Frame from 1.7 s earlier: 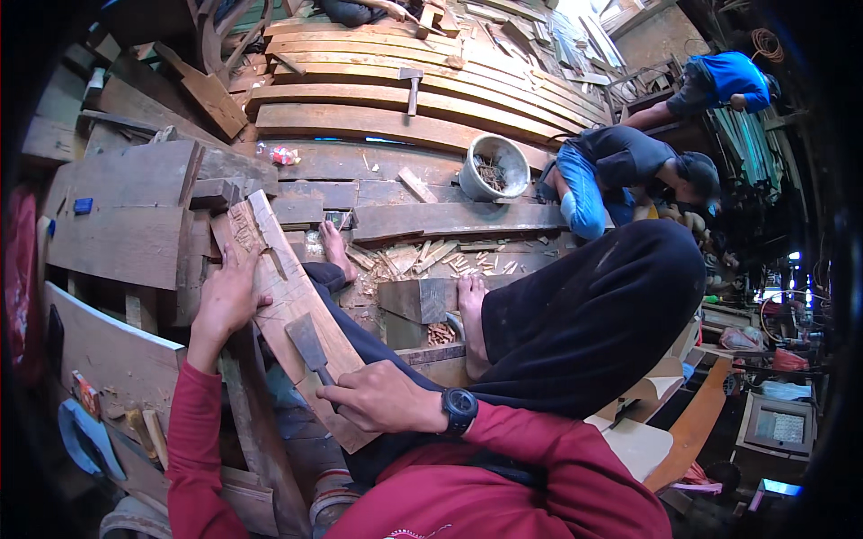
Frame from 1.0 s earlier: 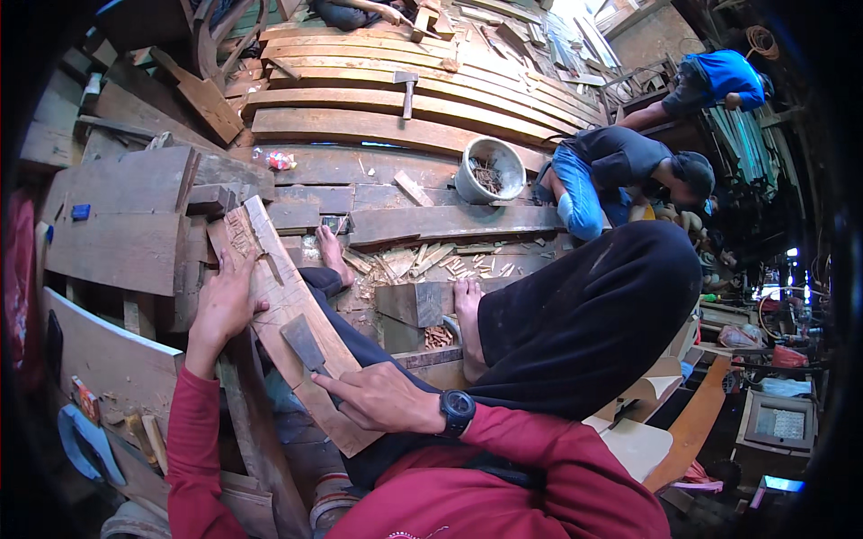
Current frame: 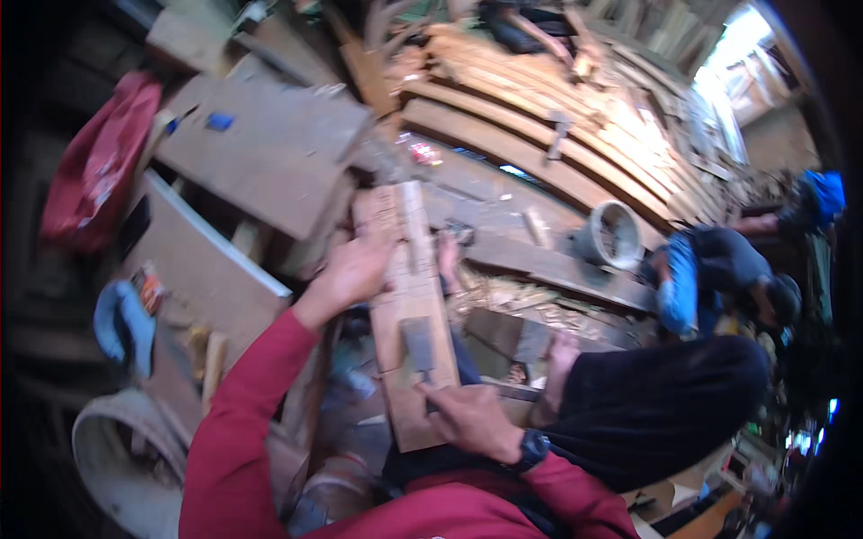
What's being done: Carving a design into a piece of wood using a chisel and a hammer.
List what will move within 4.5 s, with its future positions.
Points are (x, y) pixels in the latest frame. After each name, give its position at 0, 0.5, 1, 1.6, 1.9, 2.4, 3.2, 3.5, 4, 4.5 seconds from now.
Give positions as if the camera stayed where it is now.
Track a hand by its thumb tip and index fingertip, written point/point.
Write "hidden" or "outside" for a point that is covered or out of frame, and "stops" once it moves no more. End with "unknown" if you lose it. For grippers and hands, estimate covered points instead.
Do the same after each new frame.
wide flat metal chisel: (421, 358) (437, 349) (439, 333) (438, 342) (435, 327) (429, 325) (437, 324) (434, 340) stops
left hand: (391, 285)/(395, 231) (394, 283)/(402, 224) (380, 266)/(404, 223) (383, 265)/(403, 222) (381, 262)/(403, 220) (380, 280)/(397, 226) stops
right hand: (440, 413)/(422, 383) (451, 403)/(430, 373) (460, 392)/(438, 363) (463, 393)/(434, 365) (461, 383)/(432, 355) (449, 384)/(428, 353) (449, 390)/(428, 351) (446, 391)/(426, 351) (445, 400)/(423, 358) (451, 392)/(426, 352)

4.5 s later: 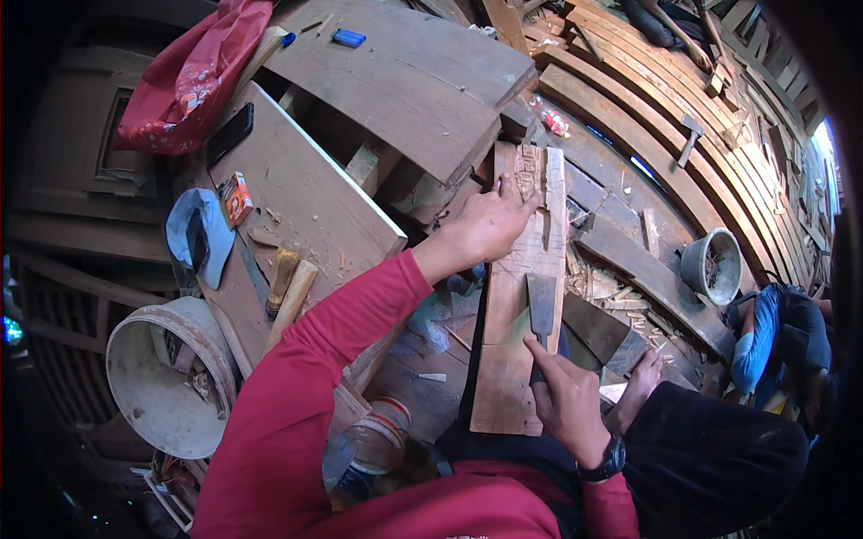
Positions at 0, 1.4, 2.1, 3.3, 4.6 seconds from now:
wide flat metal chisel: (541, 321) (547, 305) (542, 294) (540, 306) (538, 301)
left hand: (504, 243)/(535, 189) (503, 246)/(533, 190) (482, 240)/(521, 186) stops
right hand: (541, 382)/(533, 335) (550, 361)/(542, 319) (535, 358)/(541, 309) (522, 364)/(528, 330) (527, 360)/(528, 327)

